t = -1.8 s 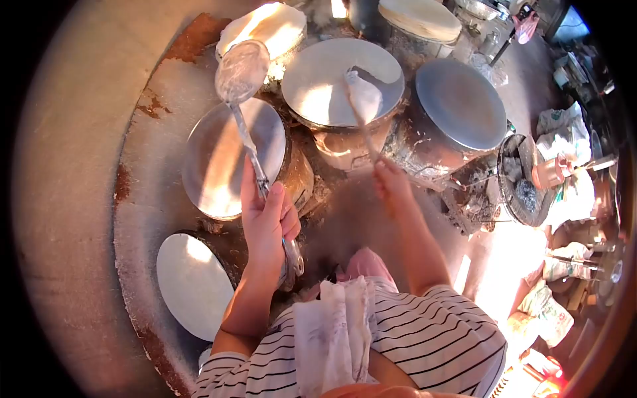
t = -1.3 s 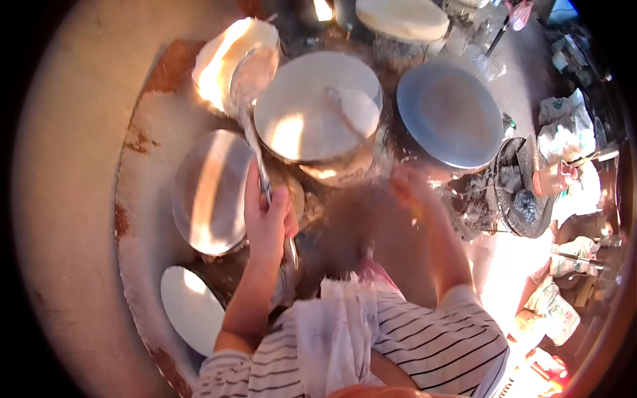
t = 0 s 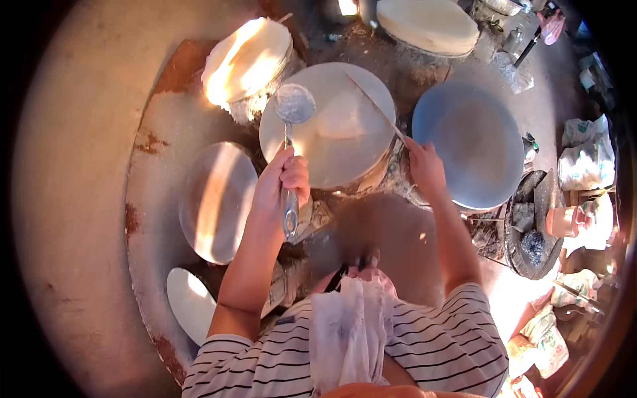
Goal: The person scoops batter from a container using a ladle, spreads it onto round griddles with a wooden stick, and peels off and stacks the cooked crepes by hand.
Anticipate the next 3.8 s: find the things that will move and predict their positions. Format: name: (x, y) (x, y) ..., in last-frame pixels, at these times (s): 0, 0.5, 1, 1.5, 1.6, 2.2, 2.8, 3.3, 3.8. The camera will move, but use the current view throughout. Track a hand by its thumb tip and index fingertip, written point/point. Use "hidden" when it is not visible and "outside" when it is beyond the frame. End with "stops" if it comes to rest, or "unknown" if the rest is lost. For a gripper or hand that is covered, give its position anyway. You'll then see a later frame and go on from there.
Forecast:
metal ladle: (289, 141) (319, 180) (201, 210) (208, 208) (209, 203) (195, 196) (179, 217) (169, 248) (169, 251)
flat wooden spreading stick: (380, 111) (339, 172) (298, 176) (261, 180) (247, 180) (226, 182) (207, 175) (210, 175) (195, 160)
left hand: (289, 147)/(286, 161) (332, 174)/(331, 185) (198, 206)/(197, 225) (208, 210)/(208, 224) (208, 204)/(209, 219) (200, 203)/(194, 190) (188, 226)/(181, 216) (180, 256)/(170, 246) (181, 257)/(172, 250)
right hand: (408, 155)/(402, 143) (363, 201)/(360, 188) (370, 172)/(368, 159) (299, 226)/(295, 209) (275, 218)/(272, 202) (248, 210)/(241, 197) (236, 200)/(229, 192) (244, 199)/(233, 191) (231, 169)/(220, 168)

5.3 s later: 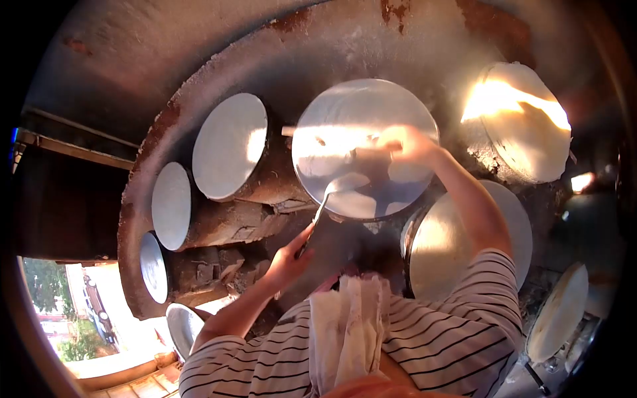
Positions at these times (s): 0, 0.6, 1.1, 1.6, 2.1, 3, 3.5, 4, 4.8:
metal ladle: (320, 212) (286, 196) (186, 202) (167, 210) (220, 201) (308, 178) (313, 147) (295, 156) (257, 216)
flat wooden spreading stick: (338, 138) (382, 170) (289, 183) (304, 216) (391, 199) (424, 192) (397, 208) (373, 182) (336, 203)
left hand: (312, 258)/(310, 230) (287, 218)/(288, 198) (190, 215)/(190, 235) (180, 245)/(172, 214) (226, 241)/(222, 202) (294, 220)/(302, 181) (313, 147)/(314, 158) (298, 153)/(286, 168) (257, 215)/(249, 237)
right hand: (394, 154)/(381, 145) (424, 193)/(416, 182) (284, 195)/(292, 190) (295, 227)/(306, 220) (375, 232)/(384, 221) (408, 243)/(415, 231) (394, 238)/(399, 222) (386, 229)/(393, 216) (353, 240)/(353, 231)

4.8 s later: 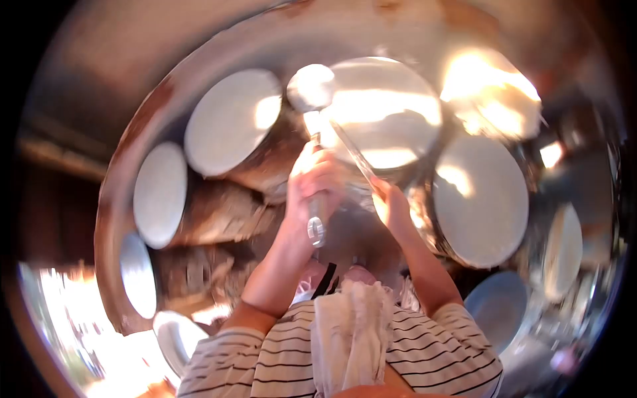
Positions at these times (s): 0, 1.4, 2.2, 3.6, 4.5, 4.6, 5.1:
metal ladle: (316, 139) (173, 343) (154, 391) (119, 271) (123, 284) (124, 290) (127, 308)
flat wooden spreading stick: (356, 159) (185, 342) (159, 368) (145, 263) (127, 266) (129, 256) (126, 266)
left hand: (312, 141)/(305, 164) (172, 341)/(174, 344) (157, 391)/outside (120, 271)/(123, 280) (126, 286)/(122, 281) (128, 292)/(124, 286) (128, 310)/(126, 306)
right hand: (376, 194)/(375, 185) (187, 343)/(186, 338) (163, 367)/(162, 364) (156, 277)/(151, 269) (141, 273)/(136, 270) (144, 264)/(140, 260) (137, 269)/(135, 268)

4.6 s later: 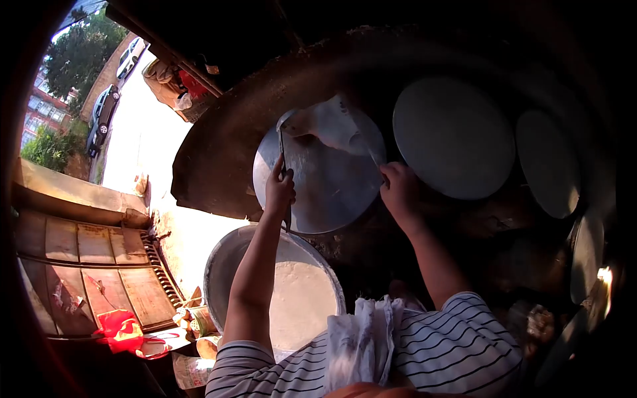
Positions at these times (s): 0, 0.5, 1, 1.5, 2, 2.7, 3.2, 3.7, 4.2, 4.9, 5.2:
metal ladle: (282, 161) (272, 195) (267, 202) (260, 208) (257, 222) (252, 225) (252, 195) (223, 271) (185, 333) (245, 280) (308, 231)
flat wooden spreading stick: (364, 141) (333, 143) (347, 121) (333, 117) (294, 138) (292, 163) (331, 171) (296, 231) (329, 222) (347, 211) (369, 168)
left hand: (291, 172)/(283, 156) (270, 199)/(273, 192) (271, 221)/(269, 199) (276, 217)/(258, 206) (274, 225)/(254, 219) (267, 227)/(247, 221) (261, 216)/(276, 235) (230, 301)/(214, 260) (224, 359)/(189, 330) (284, 310)/(246, 279) (341, 259)/(303, 225)
right hand: (386, 178)/(382, 167) (355, 167)/(349, 161) (376, 134)/(367, 130) (358, 127)/(349, 125) (336, 133)/(325, 130) (346, 147)/(330, 150) (387, 157)/(374, 155) (322, 250)/(316, 239) (326, 236)/(332, 228) (365, 241)/(362, 231) (393, 193)/(388, 184)

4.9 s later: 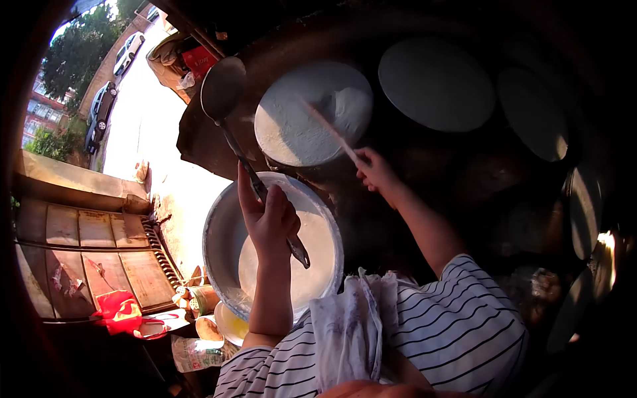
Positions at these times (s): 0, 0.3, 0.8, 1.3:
metal ladle: (243, 159) (301, 113) (319, 91) (325, 128)
flat wooden spreading stick: (338, 137) (358, 104) (378, 97) (355, 131)
left hand: (276, 189)/(244, 164) (329, 135)/(297, 115) (324, 90)/(320, 80) (333, 122)/(333, 129)
right hand: (356, 164)/(354, 157) (380, 125)/(375, 120) (394, 115)/(390, 103) (374, 152)/(369, 147)

